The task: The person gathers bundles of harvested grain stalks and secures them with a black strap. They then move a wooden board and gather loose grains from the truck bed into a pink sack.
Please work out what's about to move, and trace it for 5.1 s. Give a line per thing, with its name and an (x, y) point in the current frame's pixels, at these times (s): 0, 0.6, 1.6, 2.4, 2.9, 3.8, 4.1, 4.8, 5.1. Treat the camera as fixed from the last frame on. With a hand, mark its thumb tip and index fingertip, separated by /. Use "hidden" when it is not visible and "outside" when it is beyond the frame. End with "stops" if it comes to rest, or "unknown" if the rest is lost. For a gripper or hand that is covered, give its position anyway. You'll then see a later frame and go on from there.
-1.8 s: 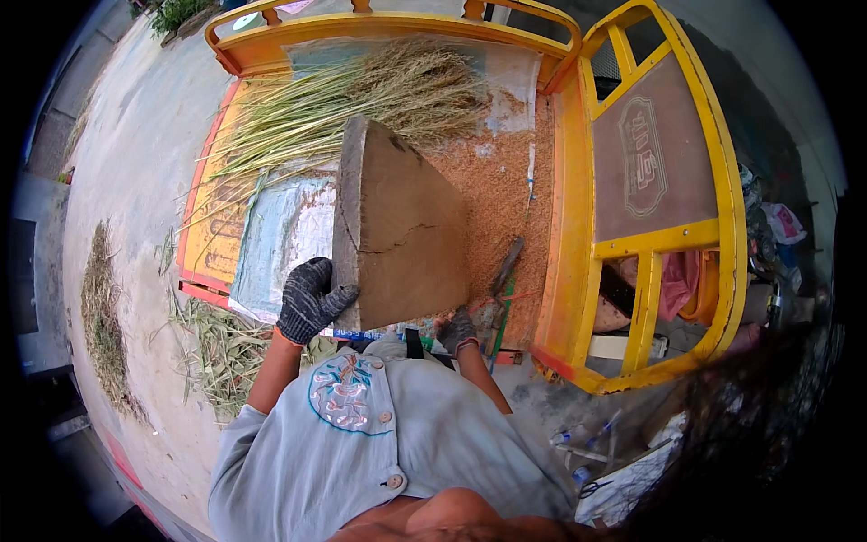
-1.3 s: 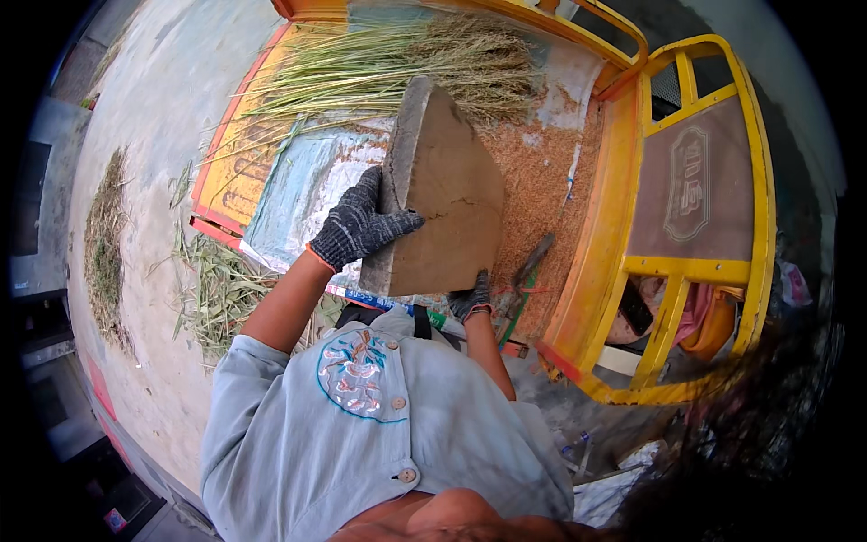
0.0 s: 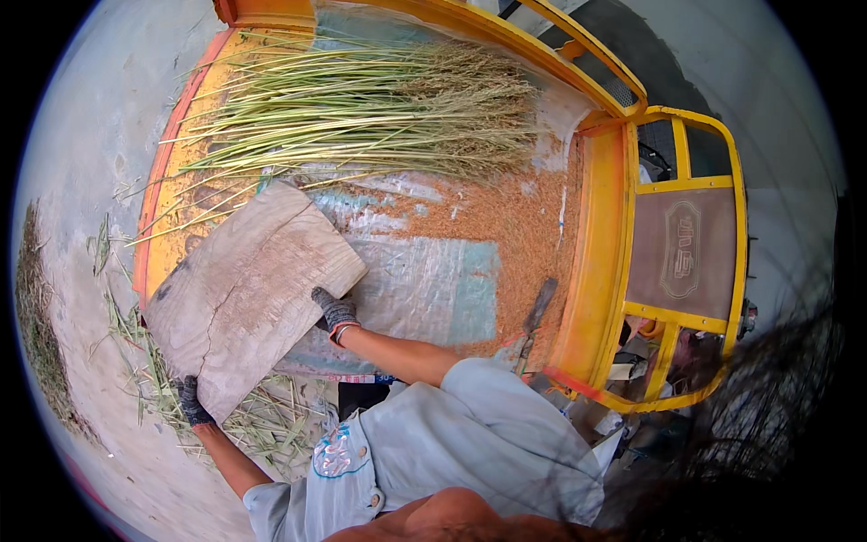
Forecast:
wooden board: (251, 298) (255, 282) (257, 263) stops
pile of loose reddish grain: (522, 230) (522, 230) (512, 232) (534, 249) (538, 248) (553, 226) stops
left hand: (188, 377)/(183, 370) (189, 340)/(185, 352) (473, 212)/(465, 183) (531, 228)/(539, 206) (548, 206)/(555, 185) (502, 201)/(508, 182) stops
right hand: (315, 290)/(326, 290) (386, 234)/(390, 217) (525, 299)/(531, 295) (513, 337)/(523, 338) (515, 331)/(520, 333) (513, 144)/(517, 134) (538, 134)/(541, 133) (567, 162)/(572, 157) (557, 163)/(560, 161)

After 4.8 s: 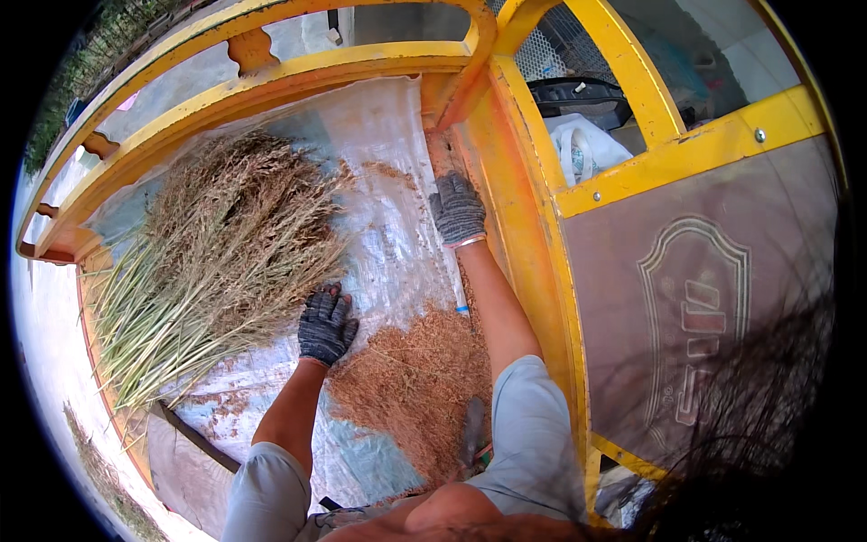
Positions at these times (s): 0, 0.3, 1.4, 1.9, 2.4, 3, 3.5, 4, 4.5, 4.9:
cleaver with wooden handle: (471, 436) (471, 436) (471, 436) (471, 436) (471, 436) (471, 436) (457, 439) (475, 482) (474, 485) (477, 489)
thin straw sprigs: hidden hidden hidden hidden (418, 384) (442, 393) (454, 395) (429, 417) (400, 419) (426, 398)
left hand: (353, 322)/(348, 297) (350, 322)/(345, 297) (352, 321)/(346, 297) (351, 318)/(345, 294) (350, 318)/(343, 295) (346, 307)/(341, 285) (449, 415)/(446, 388) (407, 408)/(413, 406) (392, 408)/(390, 404) (440, 390)/(428, 373)
right hand: (436, 196)/(443, 182) (433, 199)/(438, 191) (378, 176)/(385, 165) (357, 183)/(360, 171) (406, 320)/(404, 309) (487, 429)/(496, 416) (465, 455)/(473, 445) (474, 508)/(476, 500) stops

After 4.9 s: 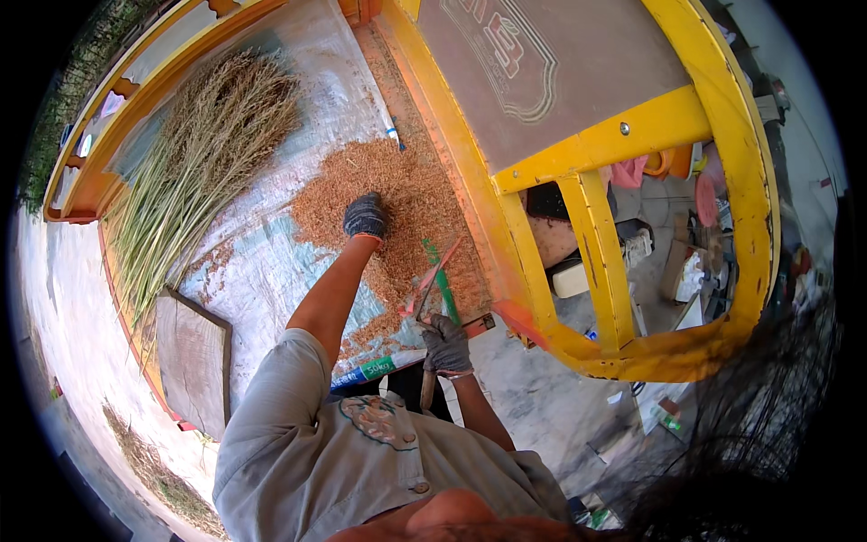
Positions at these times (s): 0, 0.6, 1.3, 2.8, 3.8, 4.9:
cleaver with wooden handle: (428, 305) (440, 295) (348, 340) (316, 367) stops
thin straw sprigs: (379, 224) (349, 213) (302, 198) (379, 311) (322, 317) (326, 327)
left hand: (388, 210)/(377, 197) (416, 198)/(414, 180) (287, 186)/(298, 190) (276, 289)/(283, 293) (301, 338)/(291, 339) (336, 344)/(339, 330)
right hand: (424, 334)/(427, 319) (441, 333)/(445, 319) (369, 356)/(368, 349) (478, 259)/(465, 247) (374, 324)/(366, 310) (340, 346)/(344, 332)

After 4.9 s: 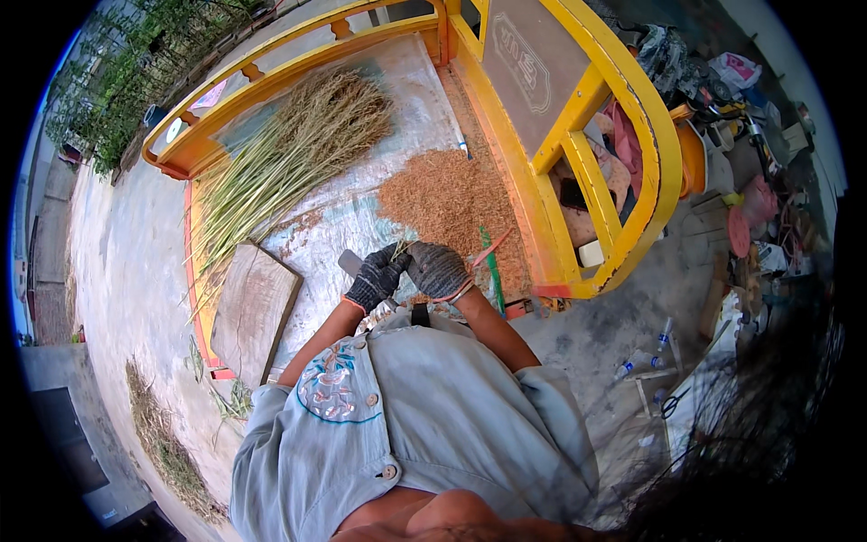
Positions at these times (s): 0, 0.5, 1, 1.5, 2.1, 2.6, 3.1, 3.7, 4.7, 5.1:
thin straw sprigs: (400, 251) (343, 244) (363, 254) (322, 241) (404, 255) (354, 253) (413, 304) hidden (410, 248) (425, 257)
left hand: (406, 258)/(410, 251) (339, 227)/(341, 241) (340, 209)/(349, 219) (296, 214)/(303, 222) (393, 243)/(403, 245) (375, 249)/(376, 257) (395, 314)/(391, 309) (366, 340)/(367, 335) (406, 259)/(411, 256) (403, 257)/(411, 255)
right hand: (408, 264)/(413, 256) (455, 242)/(458, 234) (401, 262)/(403, 251) (433, 274)/(429, 266) (414, 269)/(414, 264) (410, 280)/(416, 276) (418, 309)/(420, 302) (458, 327)/(446, 319) (411, 253)/(410, 240) (446, 236)/(443, 235)

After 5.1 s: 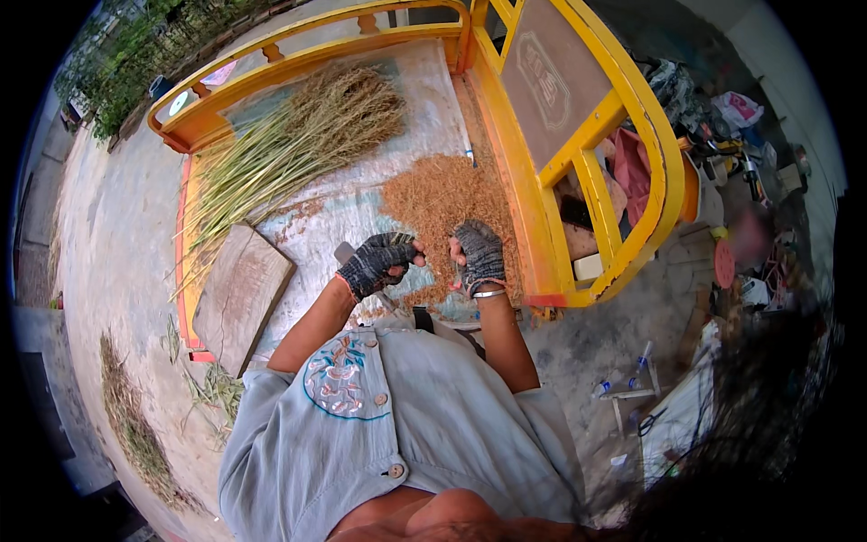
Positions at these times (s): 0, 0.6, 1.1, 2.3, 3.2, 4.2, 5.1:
cleaver with wooden handle: (347, 255) (347, 255) (347, 255) (347, 255) (347, 255) (379, 264) (337, 282)
thin straw sprigs: (433, 252) (455, 250) (437, 297) (430, 269) (353, 274) hidden hidden
left hand: (412, 250)/(420, 249) (408, 255)/(413, 262) (435, 287)/(434, 295) (413, 275)/(402, 289) (363, 269)/(353, 277) (380, 286)/(371, 272) (347, 321)/(346, 319)
right hand: (455, 234)/(452, 233) (514, 250)/(519, 257) (536, 280)/(528, 280) (458, 208)/(457, 218) (530, 257)/(524, 264) (480, 262)/(485, 261) (451, 320)/(459, 311)

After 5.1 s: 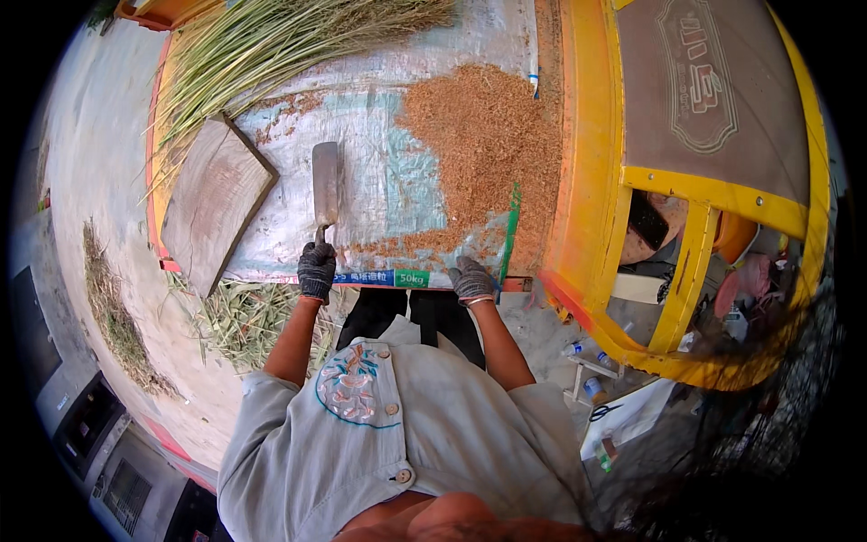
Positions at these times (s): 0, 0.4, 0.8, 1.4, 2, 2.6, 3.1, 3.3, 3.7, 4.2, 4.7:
cleaver with wooden handle: (325, 206) (301, 189) stops
woven plastic sack with blue-green edge: (379, 187) (379, 187) (379, 187) (379, 187) (379, 187) (360, 193) (350, 205) (353, 206) (369, 192) (382, 190) (387, 185)
left hand: (332, 253)/(332, 252) (297, 237)/(294, 231) (379, 212)/(386, 206) (398, 235)/(401, 234) (357, 227)/(352, 201) (336, 280)/(335, 277) (324, 288)/(327, 283) (330, 293)/(332, 287) (335, 241)/(304, 220) (443, 182)/(419, 156) (381, 232)/(361, 197)
right hand: (453, 270)/(464, 259) (400, 196)/(413, 186) (378, 237)/(382, 227) (448, 188)/(450, 198) (539, 298)/(543, 300) (462, 288)/(463, 282) (468, 297)/(470, 288) (471, 301)/(471, 294) (459, 300)/(468, 287) (463, 297)/(471, 290) (444, 227)/(455, 230)

